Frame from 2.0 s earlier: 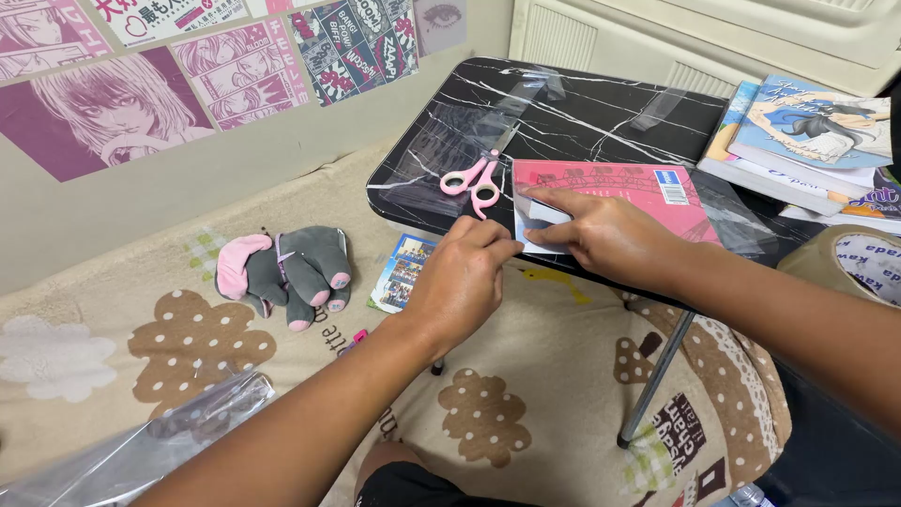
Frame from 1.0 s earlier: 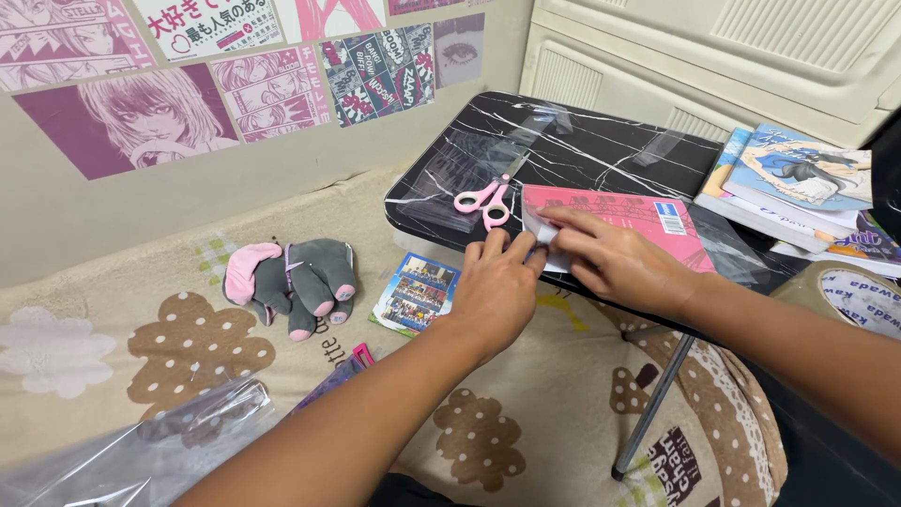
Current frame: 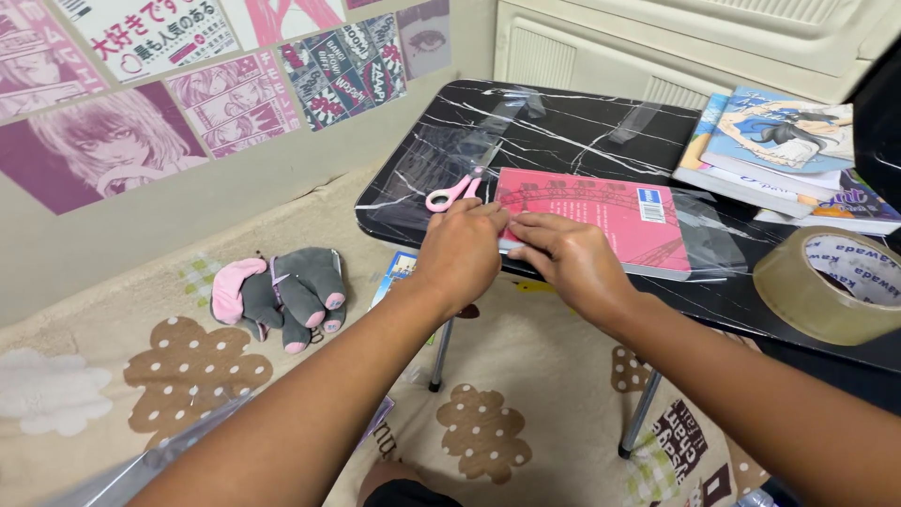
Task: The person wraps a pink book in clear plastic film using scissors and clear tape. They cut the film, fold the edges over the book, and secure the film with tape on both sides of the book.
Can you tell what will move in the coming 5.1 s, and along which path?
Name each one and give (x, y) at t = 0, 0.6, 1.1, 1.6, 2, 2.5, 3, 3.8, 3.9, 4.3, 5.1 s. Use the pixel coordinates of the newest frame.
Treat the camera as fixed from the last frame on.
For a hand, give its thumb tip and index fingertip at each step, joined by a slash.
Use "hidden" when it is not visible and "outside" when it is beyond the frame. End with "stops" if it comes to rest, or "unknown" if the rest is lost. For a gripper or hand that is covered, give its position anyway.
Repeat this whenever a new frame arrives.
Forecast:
roll of clear packing tape: (831, 284) (831, 284) (831, 284) (831, 284) (831, 284) (831, 284) (857, 283) (868, 251) (868, 251) (851, 267) (837, 280)
left hand: (489, 246)/(508, 212) (527, 213)/(526, 212) (649, 284)/(661, 256) (686, 281)/(681, 266) (605, 273)/(610, 259) (564, 226)/(561, 221) (731, 254)/(745, 239) (838, 217)/(824, 194) (835, 220)/(825, 198) (804, 214)/(800, 214) (823, 226)/(831, 203)
right hand: (517, 254)/(514, 227) (636, 288)/(617, 260) (704, 285)/(696, 261) (707, 290)/(700, 267) (713, 294)/(711, 274) (674, 252)/(684, 248) (809, 329)/(845, 294) (847, 302)/(851, 271) (843, 302)/(849, 274) (826, 311)/(832, 284) (832, 245)/(838, 221)

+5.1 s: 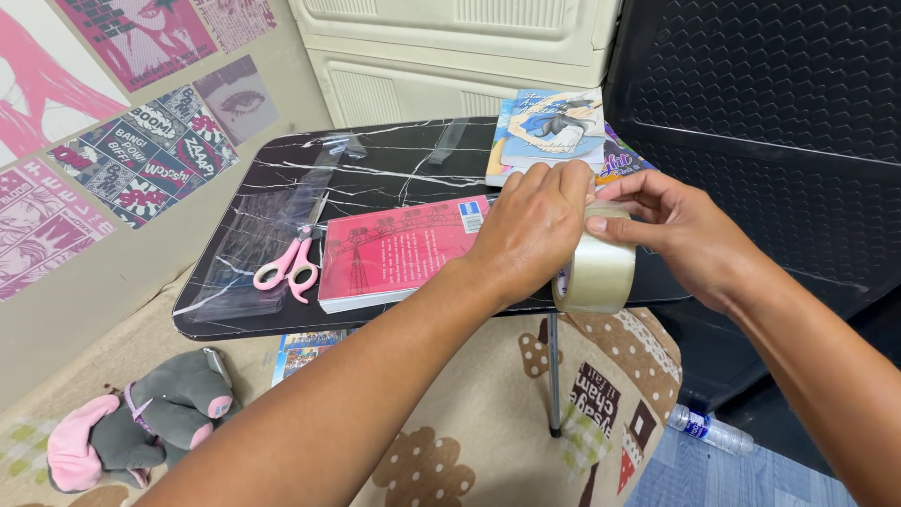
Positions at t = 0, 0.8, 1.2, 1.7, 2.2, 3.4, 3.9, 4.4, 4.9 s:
pink-handled scissors: (300, 248) (300, 248) (300, 248) (300, 248) (303, 263) (433, 231) (478, 203) (481, 195) (482, 195)
roll of clear packing tape: (595, 261) (598, 247) (588, 250) (581, 247) (576, 245) (582, 246) stops
left hand: (581, 214)/(579, 195) (624, 249)/(540, 185) (601, 235)/(543, 200) (529, 207)/(506, 215) (307, 266)/(282, 271) (393, 265)/(376, 247) (436, 229)/(417, 211) (438, 217)/(421, 197) (440, 214)/(423, 195)
right hand: (594, 226)/(595, 203) (605, 186)/(612, 189) (598, 178)/(601, 176) (594, 166)/(603, 165) (587, 167)/(597, 164) stops

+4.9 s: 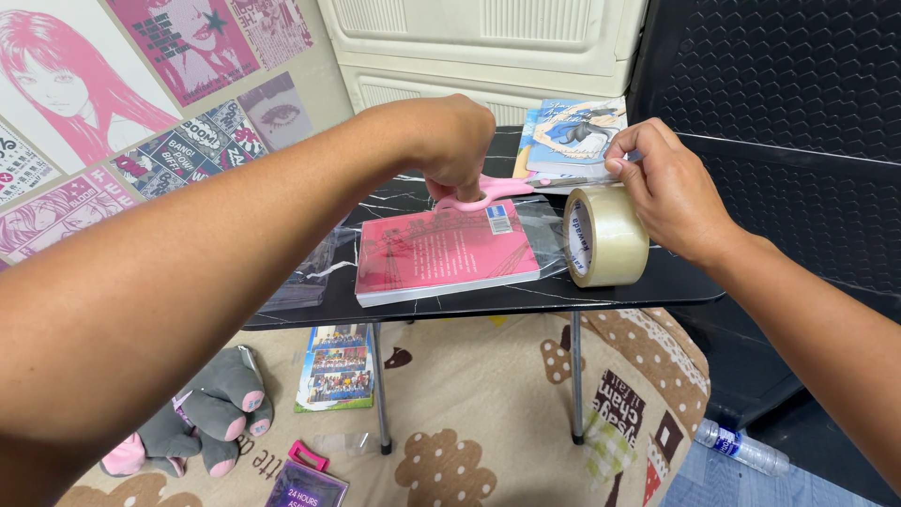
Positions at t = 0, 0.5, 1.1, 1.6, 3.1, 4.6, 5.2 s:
pink-handled scissors: (507, 187) (505, 188) (475, 182) (475, 190) (513, 238) (513, 239) (477, 155)
roll of clear packing tape: (607, 237) (606, 237) (598, 252) (634, 241) (598, 260) stops
small piece of clear tape: hidden hidden (628, 139) (612, 141) (587, 134) (583, 142) (549, 184)
left hand: (467, 207)/(452, 190) (456, 200)/(441, 186) (445, 222)/(433, 217) (464, 225)/(445, 232) (507, 284)/(498, 289) (501, 284)/(486, 289) (522, 205)/(509, 208)
right hand: (610, 160)/(615, 159) (614, 156)/(615, 156) (601, 207)/(639, 140) (621, 253)/(581, 163) (609, 158)/(599, 114) (604, 161)/(591, 127) (582, 189)/(566, 162)

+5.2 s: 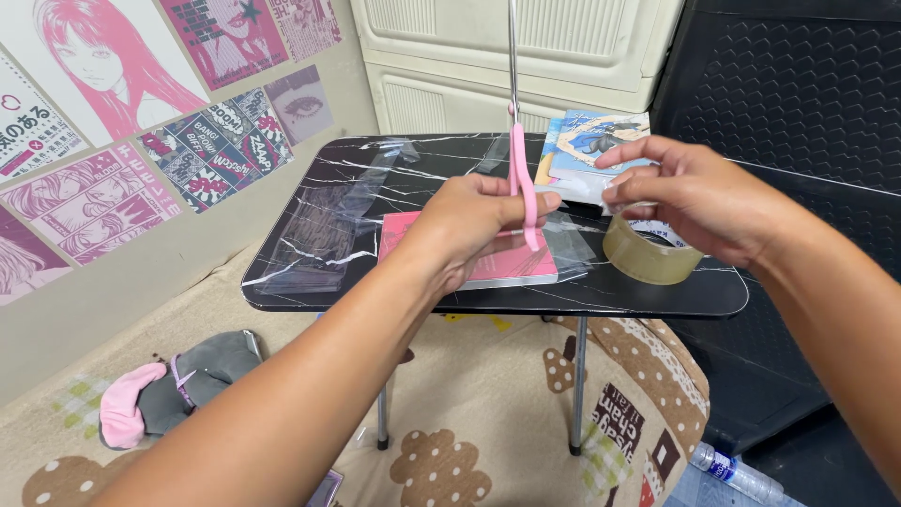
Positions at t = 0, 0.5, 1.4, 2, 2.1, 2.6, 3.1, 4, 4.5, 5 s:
pink-handled scissors: (520, 148) (560, 139) (553, 127) (559, 139) (539, 146) (525, 141) (563, 127) (554, 235) stops
small piece of clear tape: (580, 186) (580, 204) (572, 213) (570, 200) (571, 184) (578, 187) (575, 206) (651, 102) (634, 107) (633, 105)
left hand: (553, 203)/(539, 206) (556, 207)/(532, 171) (548, 202)/(525, 165) (554, 208)/(526, 175) (548, 214)/(519, 187) (549, 194)/(549, 193) (555, 191)/(533, 165) (545, 297)/(515, 294) (551, 286)/(528, 282) (550, 280)/(537, 286)
right hand: (613, 193)/(598, 166) (608, 203)/(577, 202) (601, 215)/(582, 205) (585, 207)/(580, 209) (603, 185)/(600, 186) (611, 199)/(601, 157) (598, 215)/(594, 166) (644, 158)/(663, 107) (624, 174)/(644, 112) (625, 174)/(644, 109)

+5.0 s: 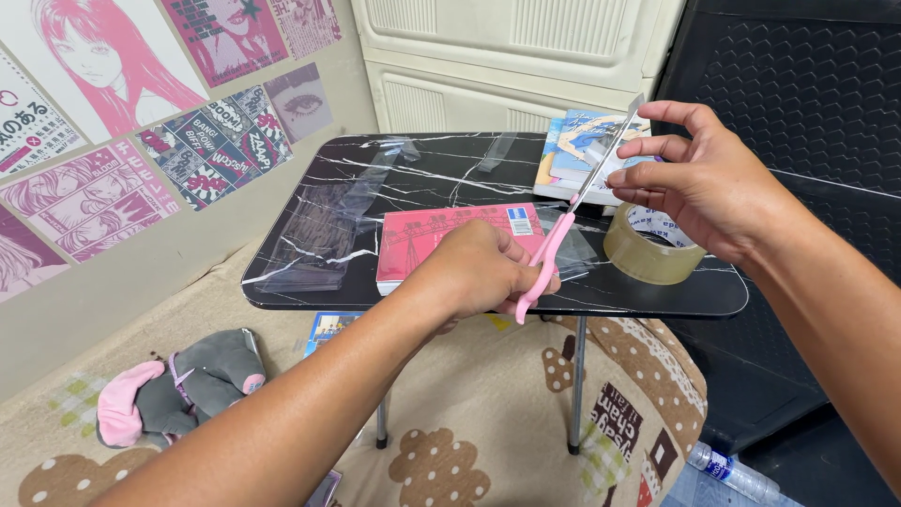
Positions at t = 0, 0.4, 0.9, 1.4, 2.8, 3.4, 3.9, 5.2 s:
pink book covered in clear film: (453, 235) (453, 235) (453, 235) (453, 235) (453, 235) (453, 235) (453, 235) (398, 264)
pink-handled scissors: (560, 232) (557, 235) (544, 258) (550, 263) (619, 151) (589, 172) stops
small piece of clear tape: (635, 106) (635, 106) (651, 74) (595, 112) (721, 109) (719, 119) (531, 136) (377, 201)
small piece of clear tape: hidden hidden (617, 167) (602, 213) (670, 164) (668, 177) (513, 204) (347, 267)
left hand: (551, 281)/(537, 287) (543, 285)/(540, 288) (507, 301)/(486, 300) (508, 298)/(484, 296) (599, 170)/(593, 168) (677, 139)/(667, 156) (504, 208)/(501, 202) (351, 275)/(334, 238)
right hand: (627, 175)/(646, 110) (627, 174)/(646, 112) (640, 179)/(659, 83) (613, 222)/(598, 117) (720, 175)/(719, 116) (719, 187)/(720, 125) (544, 197)/(537, 138) (421, 287)/(384, 205)

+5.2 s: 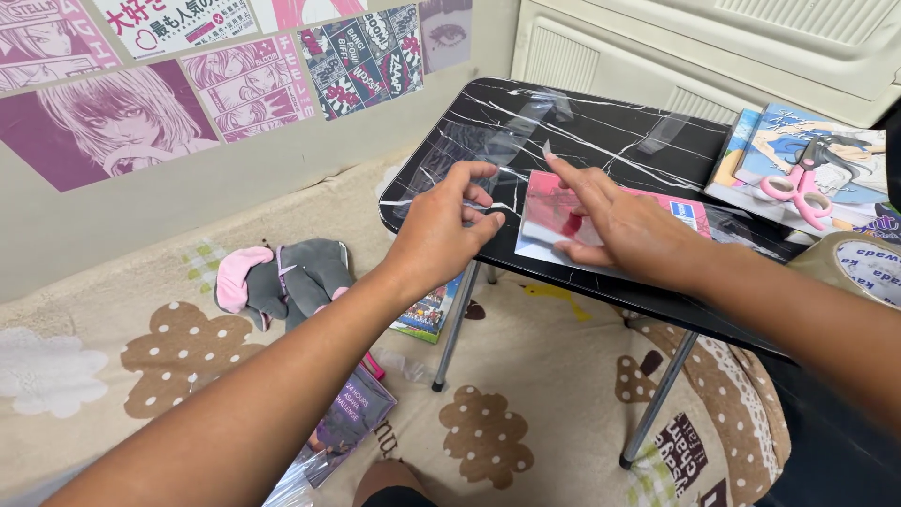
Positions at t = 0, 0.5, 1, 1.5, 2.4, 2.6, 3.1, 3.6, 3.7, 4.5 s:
pink book covered in clear film: (605, 225) (609, 233) (617, 234) (616, 234) (614, 234) (615, 234) (614, 236) (618, 240) (620, 242) (619, 223)
small piece of clear tape: (546, 149) (566, 124) (576, 116) (576, 113) (574, 112) (576, 110) (568, 140) (567, 150) (563, 134) (547, 214)
small piece of clear tape: (496, 211) (528, 218) (531, 231) (534, 238) (532, 243) (531, 241) hidden hidden hidden hidden
left hand: (500, 221)/(491, 177) (528, 217)/(523, 216) (525, 229)/(523, 229) (532, 240)/(528, 236) (525, 244)/(527, 239) (527, 250)/(525, 221) (506, 171)/(503, 172) (554, 158)/(561, 141) (554, 141)/(552, 131) (543, 219)/(541, 216)
right hand: (563, 254)/(551, 156) (574, 213)/(573, 129) (580, 203)/(582, 122) (580, 203)/(581, 119) (577, 204)/(579, 117) (577, 203)/(581, 116) (571, 212)/(579, 146) (571, 214)/(577, 151) (573, 219)/(574, 139) (587, 173)/(581, 136)

